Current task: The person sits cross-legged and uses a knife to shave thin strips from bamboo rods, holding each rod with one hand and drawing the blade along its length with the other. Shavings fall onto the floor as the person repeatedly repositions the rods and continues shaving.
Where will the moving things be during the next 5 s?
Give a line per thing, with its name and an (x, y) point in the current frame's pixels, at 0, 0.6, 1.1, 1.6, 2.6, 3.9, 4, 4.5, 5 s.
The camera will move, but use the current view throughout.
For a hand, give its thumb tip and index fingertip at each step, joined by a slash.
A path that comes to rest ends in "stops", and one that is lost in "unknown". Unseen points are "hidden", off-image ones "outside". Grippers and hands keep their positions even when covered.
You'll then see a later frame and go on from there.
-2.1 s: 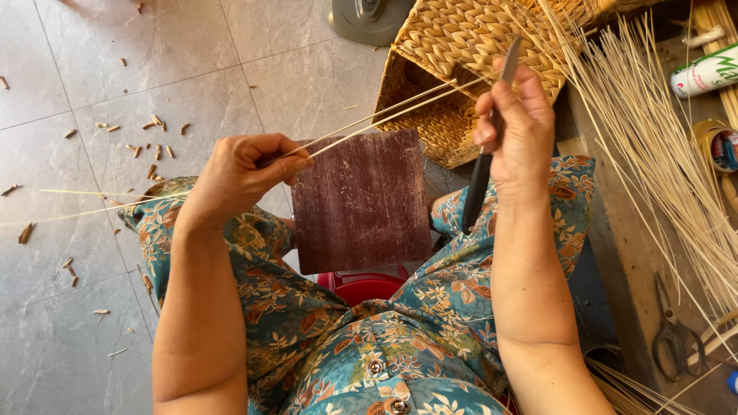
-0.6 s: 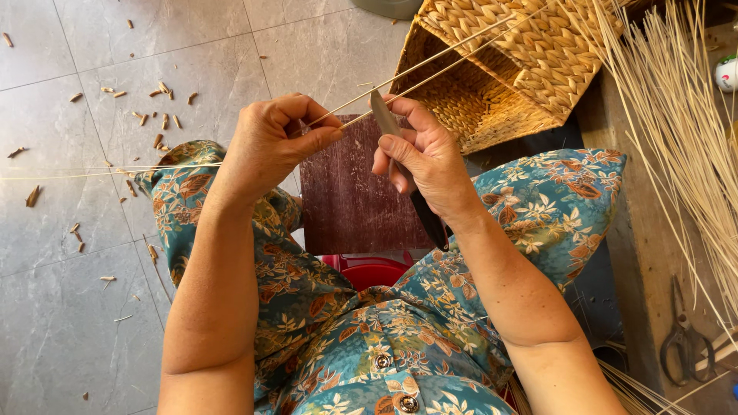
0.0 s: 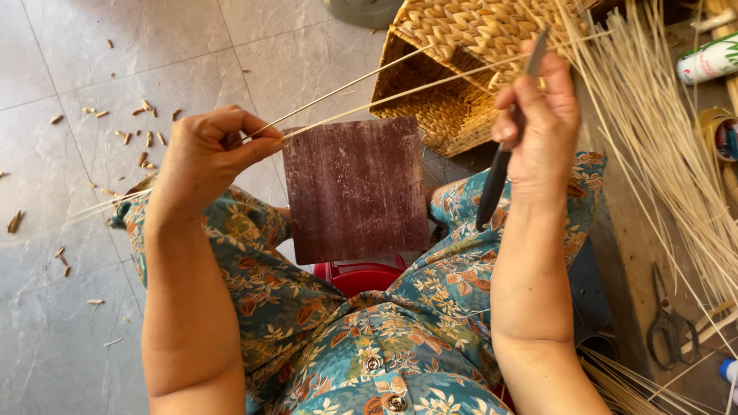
black-handled knife: (512, 129) (450, 138) (575, 25) (588, 76) (589, 88) (646, 110) (650, 112) (594, 72) (599, 92)
thin bamboo strip: (236, 143) (247, 149) (151, 57) (217, 37) (238, 70) (244, 73) (248, 72) (247, 76) (226, 82)
thin bamboo strip: (309, 127) (327, 142) (385, 7) (534, 59) (547, 71) (598, 54) (591, 56) (558, 64) (571, 61)
left hand: (277, 143)/(275, 136) (308, 147)/(307, 139) (160, 61)/(158, 41) (221, 58)/(215, 37) (242, 78)/(242, 66) (248, 80)/(247, 70) (252, 75)/(249, 64) (254, 78)/(251, 67) (234, 82)/(229, 74)
right hand: (526, 73)/(533, 48) (420, 124)/(431, 97) (549, 13)/(550, 11) (567, 76)/(573, 78) (571, 87)/(576, 95) (656, 57)/(656, 58) (666, 59)/(664, 61) (591, 32)/(584, 33) (614, 35)/(610, 33)

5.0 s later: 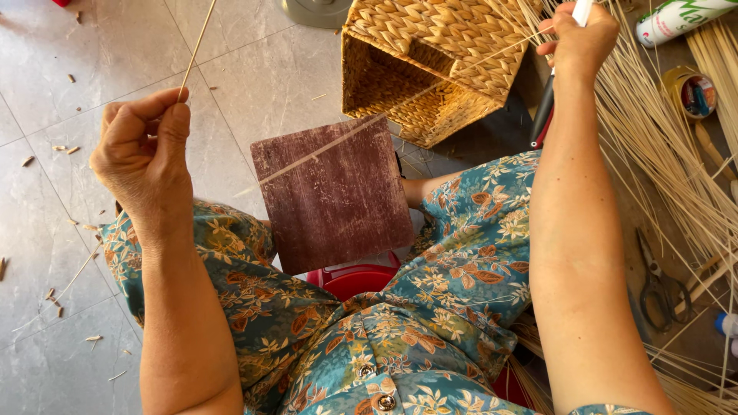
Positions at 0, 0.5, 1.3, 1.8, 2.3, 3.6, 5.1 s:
black-handled knife: (558, 67) (583, 73) (602, 101) (598, 86) (510, 43) (367, 226) (359, 221)
thin bamboo strip: (176, 104) (173, 103) (192, 104) (202, 108) (198, 134) (293, 226) (281, 231)
thin bamboo strip: (525, 40) (583, 18) (569, 54) (562, 72) (464, 113) stops
left hand: (185, 103)/(178, 96) (178, 111)/(178, 108) (197, 109)/(195, 105) (204, 108)/(203, 103) (217, 112)/(221, 106) (286, 246)/(286, 232) (279, 234)/(288, 229)
right hand: (564, 9)/(560, 8) (615, 1)/(615, 0) (627, 56)/(625, 56) (610, 42)/(609, 41) (491, 30)/(490, 28) (329, 201)/(309, 187) (320, 200)/(300, 186)

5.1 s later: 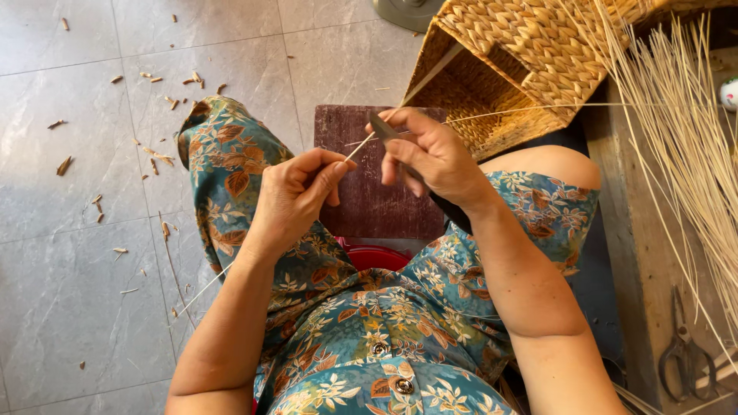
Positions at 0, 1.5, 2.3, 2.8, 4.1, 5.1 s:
black-handled knife: (417, 173) (406, 187) (406, 187) (409, 187) (421, 175) (491, 132)
thin bamboo strip: (344, 163) (363, 156) (364, 158) (363, 162) (360, 172) (341, 183)
left hand: (341, 165)/(349, 166) (357, 163)/(357, 160) (359, 162)/(359, 158) (358, 169)/(356, 166) (355, 181)/(356, 178) (337, 190)/(338, 184)
right hand: (389, 142)/(374, 127) (381, 162)/(368, 142) (380, 162)/(368, 145) (385, 154)/(375, 144) (395, 142)/(385, 131) (494, 82)/(483, 76)

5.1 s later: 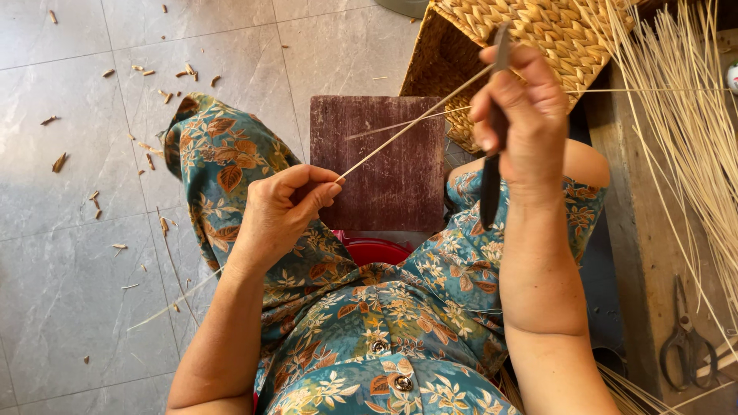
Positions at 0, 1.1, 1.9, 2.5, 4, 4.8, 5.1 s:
black-handled knife: (496, 124) (403, 186) (408, 178) (409, 175) (441, 152) (538, 119) (454, 150)
thin bamboo strip: (339, 180) (360, 154) (358, 164) (356, 169) (340, 186) (321, 193) (338, 166)
left hand: (335, 187)/(336, 181) (358, 159)/(362, 157) (351, 170)/(360, 175) (349, 174)/(355, 181) (338, 187)/(344, 197) (316, 194)/(325, 202) (334, 168)/(341, 176)
right hand: (499, 71)/(487, 65) (374, 157)/(363, 146) (383, 146)/(373, 146) (388, 141)/(379, 147) (425, 110)/(413, 113) (563, 45)/(547, 48) (444, 114)/(424, 83)

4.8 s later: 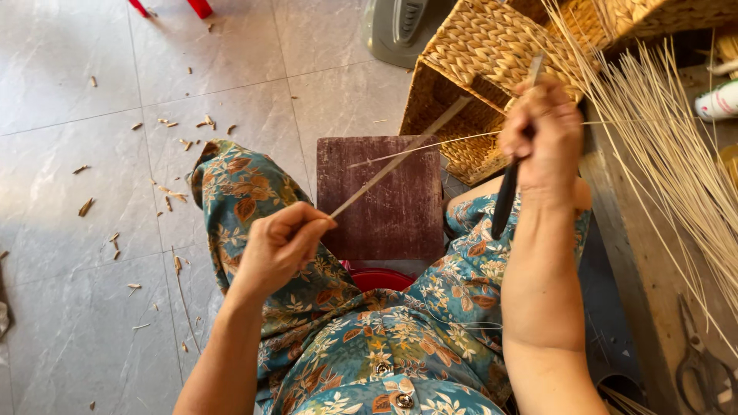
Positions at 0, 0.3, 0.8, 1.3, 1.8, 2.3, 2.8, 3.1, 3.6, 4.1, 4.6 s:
black-handled knife: (518, 148) (445, 177) (479, 159) (415, 195) (446, 178) (422, 189) (420, 189) (447, 172) (417, 191) (405, 200) (450, 172)
thin bamboo strip: (327, 220) (342, 196) (345, 208) (349, 185) (338, 188) (347, 190) (360, 185) (352, 199) (364, 175) (362, 173) (357, 192)
left hand: (324, 221)/(331, 228) (339, 197)/(345, 205) (342, 209)/(346, 218) (350, 186)/(353, 194) (336, 191)/(340, 196) (343, 194)/(346, 201) (354, 190)/(359, 198) (344, 204)/(350, 212) (360, 180)/(365, 184) (358, 180)/(360, 183) (351, 198)/(353, 204)
right hand: (531, 85)/(519, 89) (433, 147)/(416, 122) (474, 111)/(462, 107) (388, 162)/(371, 153) (425, 138)/(411, 123) (401, 156)/(389, 147) (397, 157)/(384, 157) (433, 132)/(418, 132) (395, 161)/(382, 148) (379, 175)/(367, 164) (436, 134)/(421, 130)

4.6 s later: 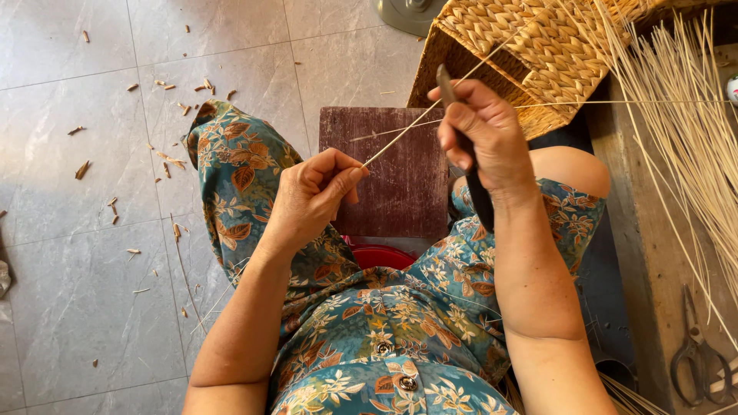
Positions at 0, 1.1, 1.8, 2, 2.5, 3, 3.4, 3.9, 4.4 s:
black-handled knife: (466, 146) (425, 165) (444, 169) (456, 152) (446, 158) (521, 129) (456, 153) (420, 175) (488, 138)
thin bamboo strip: (364, 165) (373, 147) (378, 147) (369, 150) (369, 155) (374, 157) (399, 135) (384, 139) (349, 173)
left hand: (358, 170)/(360, 177) (368, 151)/(370, 155) (373, 152)/(375, 155) (363, 157)/(366, 158) (360, 162)/(360, 165) (343, 172)/(347, 176) (366, 161)/(368, 160) (360, 160)/(360, 160) (309, 197)/(314, 198)
right hand: (454, 103)/(437, 99) (405, 132)/(392, 122) (422, 130)/(405, 117) (438, 108)/(421, 105) (429, 118)/(413, 112) (533, 69)/(517, 58) (438, 117)/(421, 106) (393, 144)/(382, 137) (485, 84)/(470, 79)

